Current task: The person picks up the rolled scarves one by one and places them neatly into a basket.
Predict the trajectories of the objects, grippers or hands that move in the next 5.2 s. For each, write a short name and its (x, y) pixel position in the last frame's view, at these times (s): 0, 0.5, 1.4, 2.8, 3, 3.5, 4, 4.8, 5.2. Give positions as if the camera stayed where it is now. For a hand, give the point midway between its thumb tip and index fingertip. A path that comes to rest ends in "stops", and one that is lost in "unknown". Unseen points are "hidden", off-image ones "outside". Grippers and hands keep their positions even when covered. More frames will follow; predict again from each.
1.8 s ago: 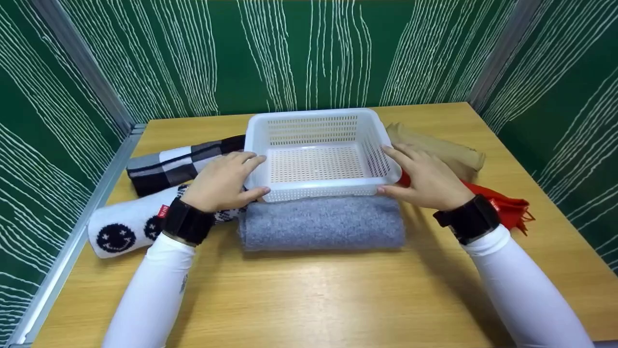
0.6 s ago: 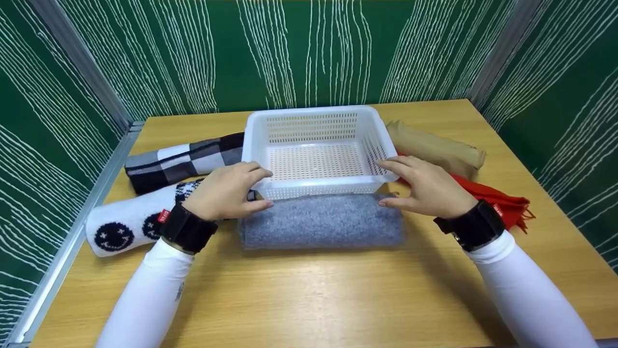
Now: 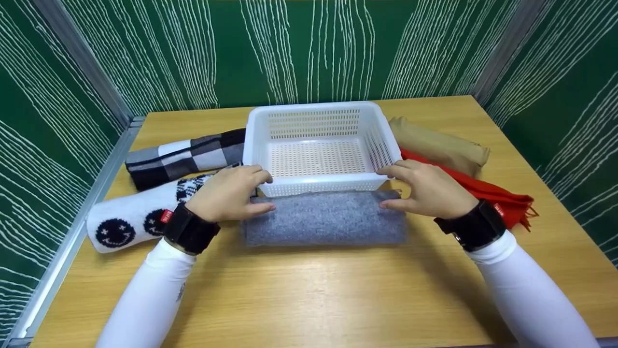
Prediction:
left hand: (286, 194) (289, 204) (295, 215) (302, 220) (302, 222) (303, 223) (303, 223) (301, 217) (298, 216)
right hand: (390, 189) (387, 197) (382, 212) (375, 216) (375, 217) (376, 216) stops

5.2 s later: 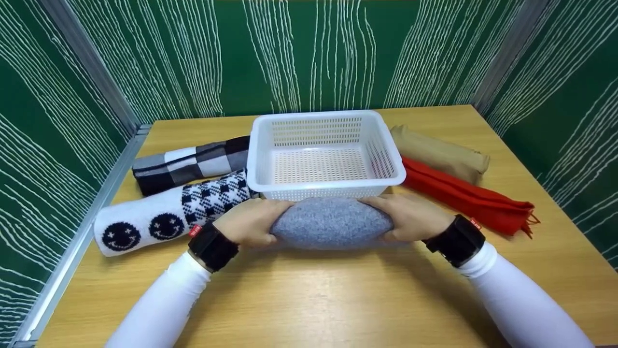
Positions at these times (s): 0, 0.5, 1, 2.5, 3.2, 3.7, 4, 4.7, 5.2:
rolled gray scarf: (331, 223) (332, 221) (332, 219) (335, 213) (336, 208) (335, 203) (334, 200) (335, 194) (334, 189)
left hand: (301, 221) (300, 221) (298, 220) (298, 214) (298, 209) (299, 205) (299, 202) (298, 196) (296, 191)
right hand: (379, 217) (380, 214) (383, 213) (385, 207) (387, 204) (387, 199) (387, 197) (388, 191) (388, 185)

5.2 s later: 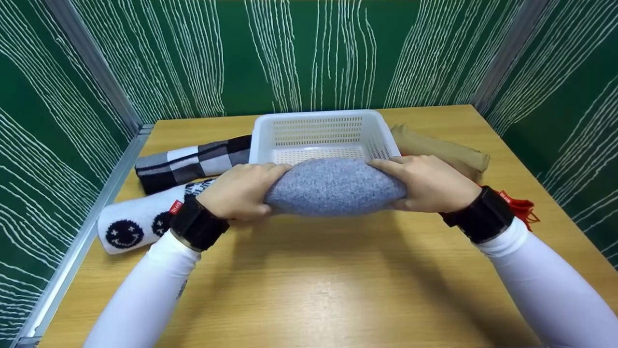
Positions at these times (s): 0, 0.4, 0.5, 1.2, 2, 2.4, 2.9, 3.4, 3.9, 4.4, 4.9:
rolled gray scarf: (335, 187) (335, 182) (335, 181) (335, 174) (336, 167) (336, 164) (337, 160) (337, 158) (337, 156) stops
left hand: (297, 188) (295, 182) (295, 181) (296, 174) (297, 168) (298, 165) (297, 162) (299, 160) (302, 160) (300, 156) (302, 154)
right hand: (389, 183) (389, 178) (389, 178) (389, 170) (389, 162) (390, 159) (391, 154) (390, 154) (389, 152) stops

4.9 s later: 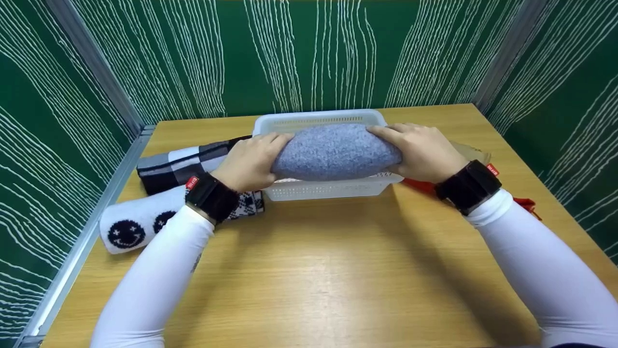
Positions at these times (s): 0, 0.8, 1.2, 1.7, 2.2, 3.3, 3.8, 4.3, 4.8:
rolled gray scarf: (336, 152) (336, 152) (336, 152) (334, 153) (333, 155) (329, 161) stops
left hand: (301, 155) (300, 154) (300, 153) (301, 154) (305, 156) (300, 160) (303, 162) (300, 169) (299, 167)
right hand: (386, 149) (387, 148) (385, 149) (382, 151) (382, 153) (377, 157) stops

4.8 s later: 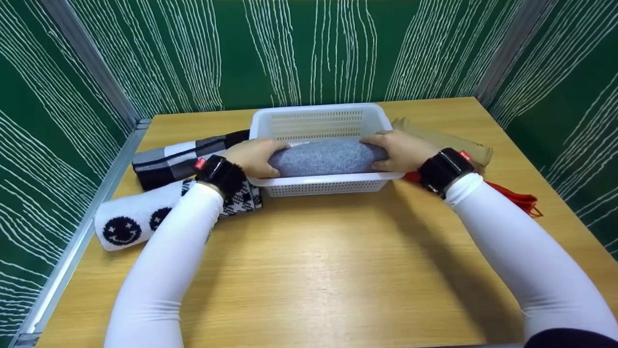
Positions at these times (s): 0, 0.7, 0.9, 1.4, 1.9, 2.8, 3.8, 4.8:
left hand: (297, 162) (291, 165) (291, 165) (292, 167) (294, 167) (293, 164) (285, 165) (266, 178)
right hand: (378, 153) (381, 160) (381, 161) (382, 162) (382, 163) (378, 162) (373, 165) (349, 171)

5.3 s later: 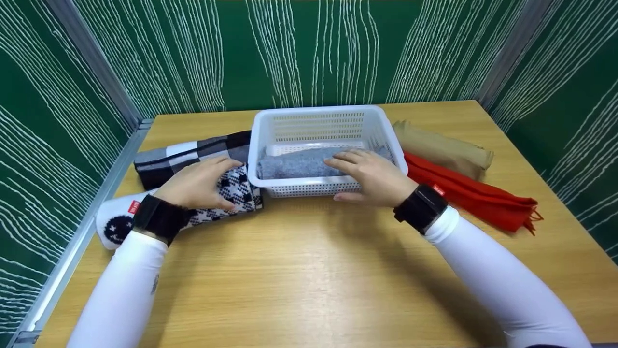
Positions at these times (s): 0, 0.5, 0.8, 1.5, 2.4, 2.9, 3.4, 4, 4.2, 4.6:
left hand: (252, 185) (238, 187) (228, 190) (208, 200) (185, 205) (179, 208) (185, 211) (188, 205) stops
right hand: (342, 178) (336, 183) (334, 186) (327, 194) (318, 199) (316, 201) (309, 203) (302, 203) (297, 203) (281, 205)

